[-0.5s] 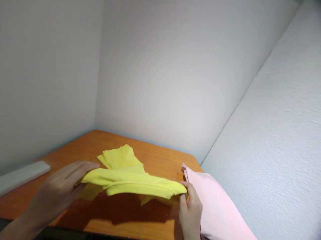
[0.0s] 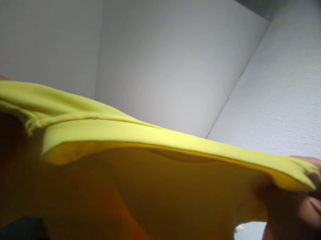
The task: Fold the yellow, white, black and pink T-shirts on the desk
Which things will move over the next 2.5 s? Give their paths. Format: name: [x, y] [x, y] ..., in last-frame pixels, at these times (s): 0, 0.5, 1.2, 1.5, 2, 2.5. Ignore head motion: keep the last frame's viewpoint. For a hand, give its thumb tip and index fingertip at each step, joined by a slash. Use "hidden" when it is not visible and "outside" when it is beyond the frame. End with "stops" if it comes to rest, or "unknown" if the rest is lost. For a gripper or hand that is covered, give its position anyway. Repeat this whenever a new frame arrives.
yellow T-shirt: [143, 156] [124, 163] [147, 153] [148, 149] [147, 151] [153, 153]

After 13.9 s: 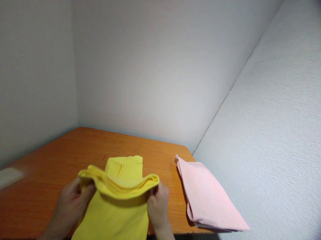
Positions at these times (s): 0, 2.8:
yellow T-shirt: [119, 197] [201, 187]
left hand: [100, 173]/[98, 171] [192, 169]/[182, 163]
right hand: [149, 180]/[145, 184] [224, 200]/[225, 199]

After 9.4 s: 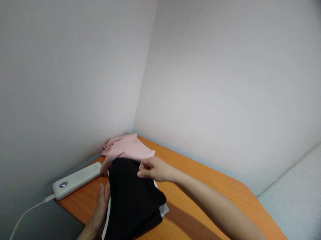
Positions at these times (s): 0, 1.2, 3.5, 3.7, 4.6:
black T-shirt: [131, 192] [144, 138] stops
black T-shirt: [149, 223] [145, 133] [135, 165] stops
black T-shirt with heart print: hidden hidden outside outside [200, 229]
left hand: [103, 182]/[116, 175] [104, 181]/[117, 176] [166, 161]/[163, 157] [172, 169]/[169, 175] unknown
right hand: [137, 164]/[139, 161] [152, 103]/[154, 107] [302, 202]/[282, 182] [250, 211]/[241, 190] [235, 220]/[236, 217]

